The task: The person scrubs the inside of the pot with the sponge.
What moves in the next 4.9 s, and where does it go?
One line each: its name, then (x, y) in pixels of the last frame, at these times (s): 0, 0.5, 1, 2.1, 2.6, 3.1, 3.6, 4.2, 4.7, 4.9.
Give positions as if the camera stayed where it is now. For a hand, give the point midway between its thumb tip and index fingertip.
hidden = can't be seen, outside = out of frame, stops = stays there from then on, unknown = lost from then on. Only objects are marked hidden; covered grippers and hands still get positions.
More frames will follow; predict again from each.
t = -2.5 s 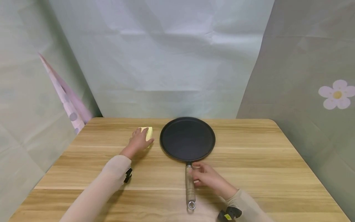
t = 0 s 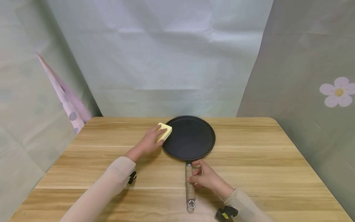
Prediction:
yellow sponge: (163, 131) (170, 137) (174, 143) (180, 148) (184, 149) (188, 150) (192, 150) (197, 149) (200, 147) (202, 146)
left hand: (159, 135) (165, 141) (169, 146) (174, 153) (178, 154) (182, 155) (186, 155) (191, 155) (194, 152) (196, 150)

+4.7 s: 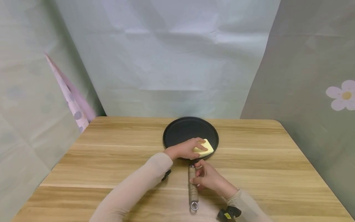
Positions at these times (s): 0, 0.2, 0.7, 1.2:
yellow sponge: (203, 148) (205, 147) (207, 144) (209, 141)
left hand: (197, 153) (199, 152) (202, 148) (203, 145)

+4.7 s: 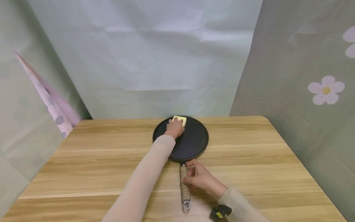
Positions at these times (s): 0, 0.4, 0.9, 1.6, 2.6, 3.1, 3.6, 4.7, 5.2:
yellow sponge: (179, 122) (176, 123) (172, 124) (168, 125) (165, 128) (165, 130) (167, 133) (185, 139) (193, 140)
left hand: (177, 124) (175, 124) (171, 125) (167, 127) (163, 130) (163, 132) (165, 135) (183, 143) (191, 145)

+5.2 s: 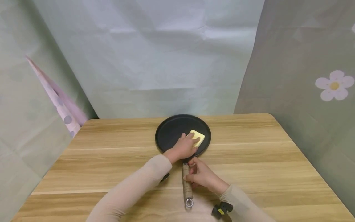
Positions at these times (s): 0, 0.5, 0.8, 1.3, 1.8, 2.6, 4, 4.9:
yellow sponge: (195, 138) (198, 140) (196, 137) (188, 132) (179, 126) (182, 124) (200, 130) (202, 137)
left hand: (193, 143) (195, 145) (193, 141) (185, 134) (178, 127) (182, 125) (198, 133) (199, 142)

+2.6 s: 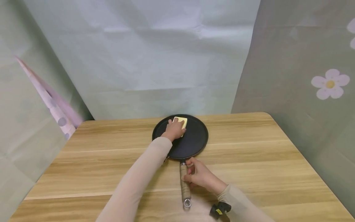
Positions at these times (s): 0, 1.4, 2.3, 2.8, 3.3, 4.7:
yellow sponge: (179, 125) (197, 130) (199, 137) (198, 141) (193, 144) (175, 132)
left hand: (179, 125) (196, 134) (196, 142) (194, 147) (188, 149) (172, 134)

